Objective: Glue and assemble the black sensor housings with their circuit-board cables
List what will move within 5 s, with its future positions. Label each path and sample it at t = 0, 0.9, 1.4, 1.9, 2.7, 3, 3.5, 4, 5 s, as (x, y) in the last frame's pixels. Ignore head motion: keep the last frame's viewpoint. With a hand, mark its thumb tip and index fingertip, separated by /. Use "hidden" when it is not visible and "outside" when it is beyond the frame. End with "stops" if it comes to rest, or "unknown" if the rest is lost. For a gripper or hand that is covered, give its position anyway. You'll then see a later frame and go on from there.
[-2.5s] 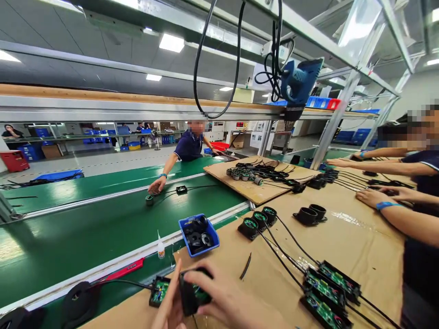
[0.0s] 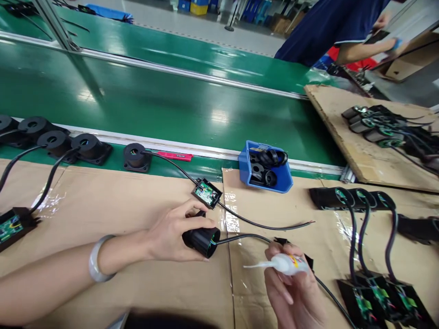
black sensor housing with cable and circuit box: (202, 238) (202, 237) (204, 240) (205, 240) (205, 240) (205, 240) (204, 237) (210, 251) (208, 248)
white glue bottle: (287, 265) (293, 270) (274, 276) (272, 281) (269, 281) (269, 278) (274, 280) (280, 282) (252, 260)
left hand: (211, 263)/(215, 228) (211, 261)/(216, 227) (211, 257)/(216, 230) (210, 255)/(216, 230) (211, 255)/(217, 231) (210, 254)/(216, 230) (210, 251)/(218, 226) (220, 289)/(218, 240) (220, 282)/(213, 240)
right hand: (298, 265)/(283, 252) (287, 266)/(289, 253) (253, 274)/(265, 255) (251, 278)/(257, 255) (255, 281)/(257, 262) (251, 278)/(257, 260) unknown

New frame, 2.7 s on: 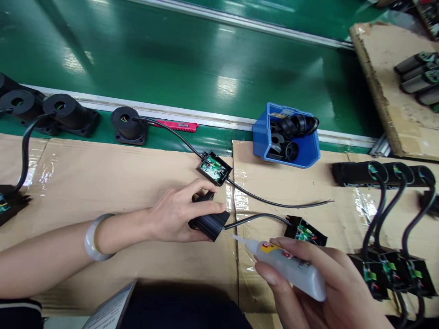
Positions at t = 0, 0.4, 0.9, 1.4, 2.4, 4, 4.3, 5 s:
black sensor housing with cable and circuit box: (210, 218) (210, 218) (209, 215) (216, 230) (215, 229) (216, 230) (216, 230) (211, 223)
white glue bottle: (288, 267) (289, 265) (297, 269) (306, 273) (272, 247) (277, 249) (307, 254) (413, 272)
left hand: (216, 233)/(224, 209) (216, 232)/(223, 208) (216, 230)/(226, 204) (228, 271)/(226, 219) (230, 266)/(220, 220) (226, 257)/(217, 222) (226, 258)/(219, 222) (222, 253)/(212, 213)

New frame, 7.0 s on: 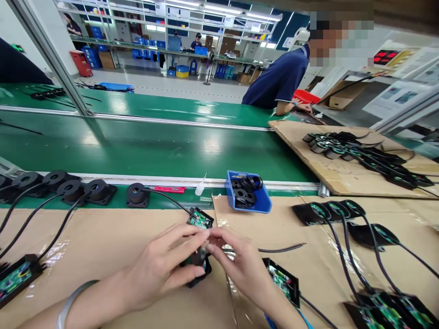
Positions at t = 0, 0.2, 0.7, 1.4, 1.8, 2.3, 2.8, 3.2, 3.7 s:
round black housing cap: (198, 254) (191, 255) (197, 260) (199, 259) (200, 257) (199, 258) (197, 260) (199, 259) (197, 264)
left hand: (200, 267)/(214, 235) (195, 263)/(202, 242) (202, 272)/(203, 261) (202, 268)/(205, 264) (202, 264)/(206, 262) (206, 266)/(206, 266) (204, 277)/(206, 266) (200, 257)/(204, 258) (206, 244)/(204, 260)
right hand: (207, 248)/(201, 242) (216, 261)/(213, 254) (226, 252)/(217, 254) (226, 254)/(218, 254) (229, 252)/(218, 253) (231, 252)/(219, 251) (223, 273)/(210, 271) (216, 277)/(202, 271) (212, 277)/(201, 271)

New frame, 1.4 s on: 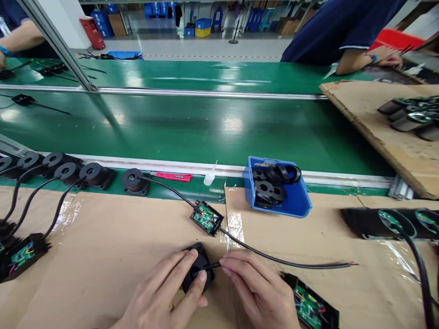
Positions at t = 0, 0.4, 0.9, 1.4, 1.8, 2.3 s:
left hand: (197, 283)/(204, 275) (197, 280)/(203, 273) (203, 280)/(204, 277) (200, 291)/(205, 275) (196, 267)/(203, 267) (207, 248)/(203, 265)
right hand: (232, 267)/(221, 265) (236, 266)/(222, 265) (239, 267)/(223, 263) (224, 295)/(208, 284) (215, 295)/(200, 279) (211, 288)/(200, 277)

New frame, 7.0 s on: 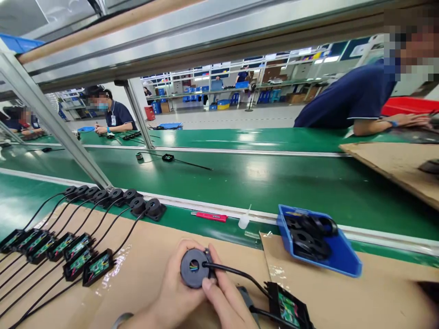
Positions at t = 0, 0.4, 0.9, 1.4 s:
black sensor housing with cable and circuit box: (196, 268) (195, 273) (195, 279) (196, 279)
left hand: (212, 278)/(204, 255) (213, 281)/(202, 259) (214, 284)/(204, 265) (190, 264)/(201, 266)

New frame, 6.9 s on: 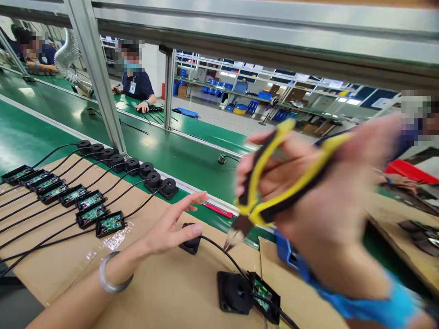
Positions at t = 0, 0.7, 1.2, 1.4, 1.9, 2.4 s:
yellow-handled long-nose pliers: (264, 196) (203, 226) (237, 218) (228, 224) (240, 223) (227, 227)
left hand: (205, 226)/(208, 196) (191, 209)/(196, 239) (198, 250)/(208, 230) (197, 247)/(206, 233) stops
right hand: (350, 103)/(245, 139) (202, 222)/(192, 211) (213, 220)/(213, 220) (205, 224)/(206, 223) (210, 224)/(211, 225) (204, 227)/(204, 226)

